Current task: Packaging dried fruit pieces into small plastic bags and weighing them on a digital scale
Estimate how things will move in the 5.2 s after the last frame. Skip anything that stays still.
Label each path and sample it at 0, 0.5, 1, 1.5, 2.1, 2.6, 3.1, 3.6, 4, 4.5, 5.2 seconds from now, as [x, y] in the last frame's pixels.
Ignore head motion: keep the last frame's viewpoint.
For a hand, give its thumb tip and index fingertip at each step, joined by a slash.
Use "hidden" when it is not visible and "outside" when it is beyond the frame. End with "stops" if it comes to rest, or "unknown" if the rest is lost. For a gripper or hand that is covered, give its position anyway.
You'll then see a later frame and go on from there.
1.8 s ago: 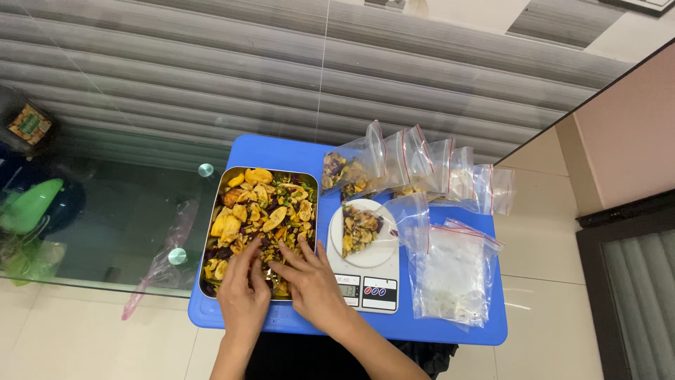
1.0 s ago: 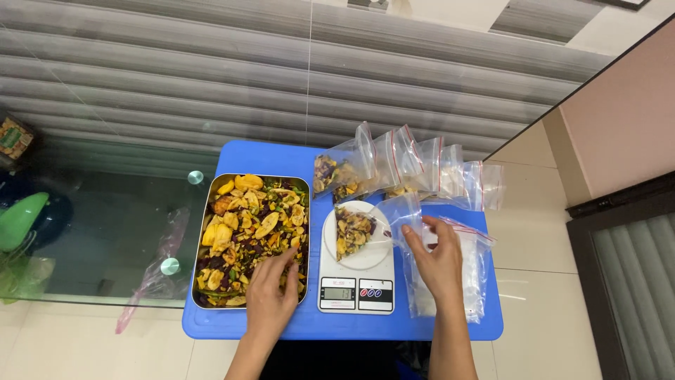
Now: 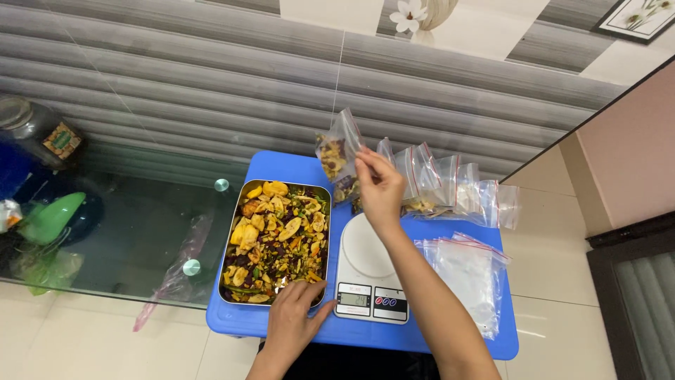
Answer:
clear zip bag of dried fruit: [340, 151] [342, 166] [348, 163] stops
clear zip bag with red seal: hidden hidden hidden [459, 282] [459, 282] [453, 283] [479, 287] [344, 278] [312, 272] [312, 269] [313, 263]
left hand: [333, 302]/[324, 284] [316, 309]/[319, 299] [312, 314]/[314, 304] [333, 303]/[318, 285] [340, 300]/[341, 285] [339, 304]/[341, 294] [351, 310]/[353, 300] [348, 283]/[348, 239] [324, 269]/[309, 237] [306, 254]/[317, 240] [310, 259]/[315, 226]
right hand: [358, 164]/[355, 154] [358, 170]/[358, 163] [373, 190]/[381, 170] [456, 276]/[481, 260] [456, 279]/[497, 250] [460, 272]/[462, 248] [520, 289]/[527, 279] [386, 319]/[389, 307] [362, 312]/[358, 293] [346, 326]/[341, 305] [342, 333]/[328, 302]

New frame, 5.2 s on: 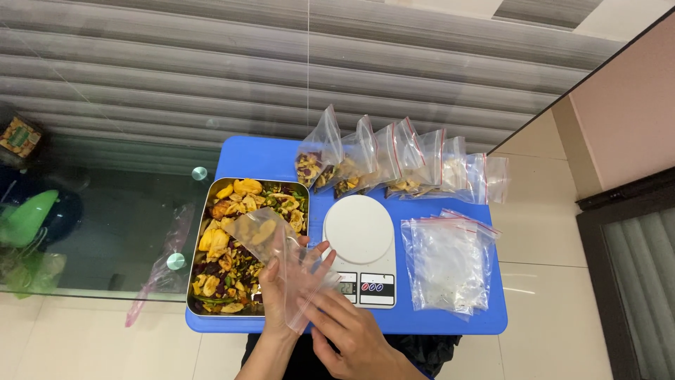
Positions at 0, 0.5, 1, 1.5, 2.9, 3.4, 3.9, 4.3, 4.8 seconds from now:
clear zip bag with red seal: [283, 262] [285, 261] [288, 266] [292, 246] [211, 295] [215, 289] [224, 288] [212, 285] [212, 287]
dried banana slice: [263, 229] [263, 229] [263, 229] [263, 229] [263, 229] [274, 241] [234, 287] hidden hidden
left hand: [277, 259]/[284, 222] [272, 269]/[273, 221] [308, 281]/[287, 232] [306, 303]/[215, 250] [247, 311]/[196, 264] [255, 293]/[211, 251] [270, 296]/[221, 245] [247, 296]/[183, 251] [256, 301]/[206, 249]
right hand: [315, 333]/[297, 304] [320, 337]/[288, 308] [307, 339]/[296, 278] [326, 305]/[331, 233] [272, 236]/[270, 211] [273, 248]/[275, 239] [266, 260]/[253, 252] [291, 295]/[282, 238] [295, 261]/[282, 248]

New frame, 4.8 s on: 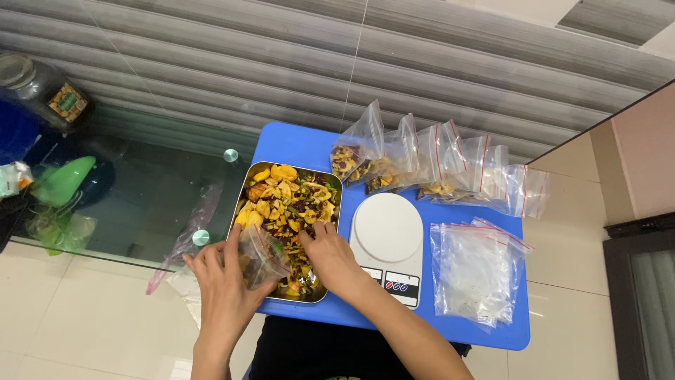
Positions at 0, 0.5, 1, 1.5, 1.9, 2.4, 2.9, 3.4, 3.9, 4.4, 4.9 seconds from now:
clear zip bag with red seal: [238, 266] [242, 268] [246, 269] [248, 267] [253, 266] [258, 264] [239, 267] [239, 267] [254, 262] [256, 264] [259, 263]
handful of dried fruit pieces: [306, 251] [300, 245] [298, 247] [298, 248] [291, 251] [278, 260] [242, 271] [238, 269] hidden hidden hidden
left hand: [279, 285]/[238, 228] [281, 278]/[245, 228] [290, 279]/[262, 225] [293, 280]/[263, 224] [301, 279]/[269, 222] [297, 276]/[258, 221] [275, 283]/[211, 222] [267, 280]/[205, 227] [284, 280]/[255, 217] [294, 282]/[270, 220] [293, 282]/[259, 218]
right hand: [320, 251]/[309, 237] [307, 257]/[297, 234] [292, 264]/[284, 240] [295, 266]/[285, 242] [292, 261]/[275, 239] [300, 245]/[280, 235] [297, 267]/[293, 233] [295, 261]/[292, 249] [299, 248]/[296, 236] [299, 257]/[282, 244] [305, 235]/[298, 226]

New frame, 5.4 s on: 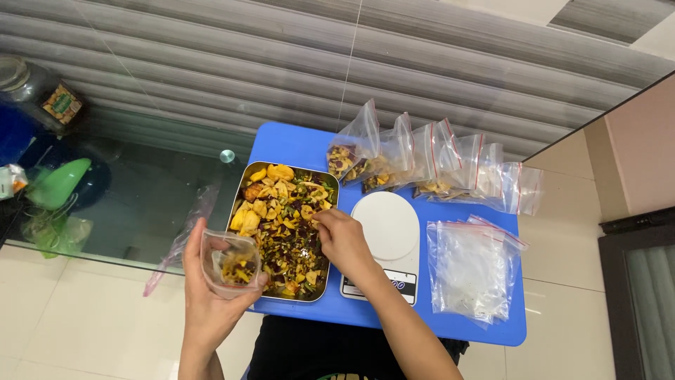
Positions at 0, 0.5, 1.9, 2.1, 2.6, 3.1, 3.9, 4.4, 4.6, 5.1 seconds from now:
clear zip bag with red seal: [233, 266] [245, 260] [279, 253] [275, 250] [245, 246] [313, 233] [408, 223] stops
left hand: [266, 282]/[204, 222] [275, 283]/[219, 220] [307, 274]/[276, 212] [299, 275]/[256, 210] [270, 255]/[205, 208] [330, 271]/[266, 204] [308, 270]/[286, 235] [304, 268]/[287, 237] [308, 268]/[292, 236] [292, 260]/[293, 240]
right hand: [322, 228]/[314, 219] [301, 254]/[296, 244] [313, 248]/[291, 234] [323, 238]/[309, 227] [316, 257]/[304, 248] [325, 243]/[316, 245] [433, 226]/[423, 217] [428, 229]/[423, 232] [425, 234]/[417, 244] [333, 271]/[326, 259]

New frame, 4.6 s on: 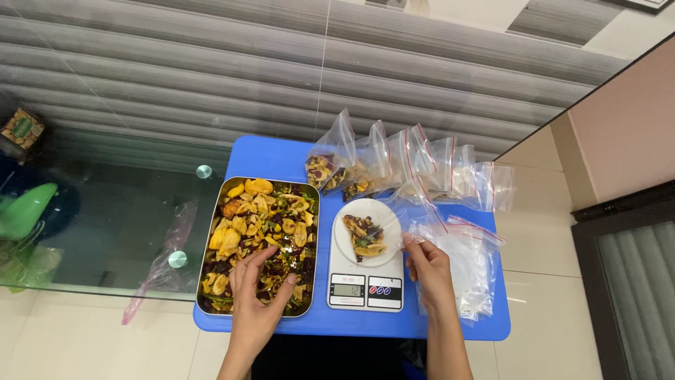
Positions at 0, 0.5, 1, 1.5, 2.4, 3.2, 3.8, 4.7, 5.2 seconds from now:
clear zip bag with red seal: [386, 227] [389, 225] [389, 225] [389, 225] [389, 225] [389, 225] [389, 228] [363, 216] [314, 148]
left hand: [294, 281]/[276, 249] [277, 275]/[277, 254] [265, 272]/[269, 257] [279, 270]/[277, 248] [284, 269]/[284, 257] [280, 270]/[281, 247] [292, 275]/[288, 252] [303, 282]/[304, 264] [299, 289]/[298, 272]
right hand: [409, 238]/[402, 249] [319, 283]/[312, 270] [296, 288]/[279, 264] [305, 277]/[291, 254] [303, 281]/[289, 258] [416, 228]/[437, 201] [415, 225]/[445, 207] [398, 209]/[399, 203] [331, 149]/[330, 139]

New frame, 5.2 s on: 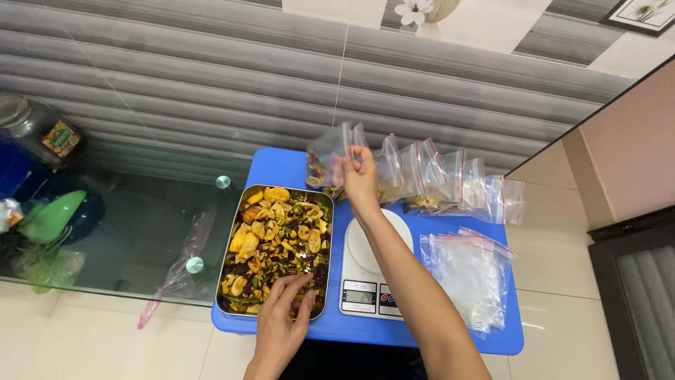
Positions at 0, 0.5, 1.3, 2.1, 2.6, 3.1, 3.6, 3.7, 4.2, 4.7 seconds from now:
empty clear zip bag: [467, 280] [467, 280] [467, 275] [386, 272] [302, 264] [307, 261] [303, 262] [300, 265] [313, 261] [319, 259]
left hand: [312, 296]/[311, 279] [320, 292]/[321, 276] [336, 292]/[339, 276] [342, 289]/[343, 278] [323, 300]/[322, 295] [324, 295]/[321, 286] [326, 294]/[323, 284] [327, 296]/[324, 284] [301, 295]/[306, 271] [331, 317]/[342, 297]
right hand: [345, 159]/[344, 150] [379, 185]/[394, 157] [456, 268]/[469, 261] [396, 280]/[423, 244] [329, 318]/[325, 285] [333, 310]/[323, 282] [330, 314]/[324, 280] [332, 311]/[325, 281] [351, 299]/[352, 290] [326, 297]/[326, 241]

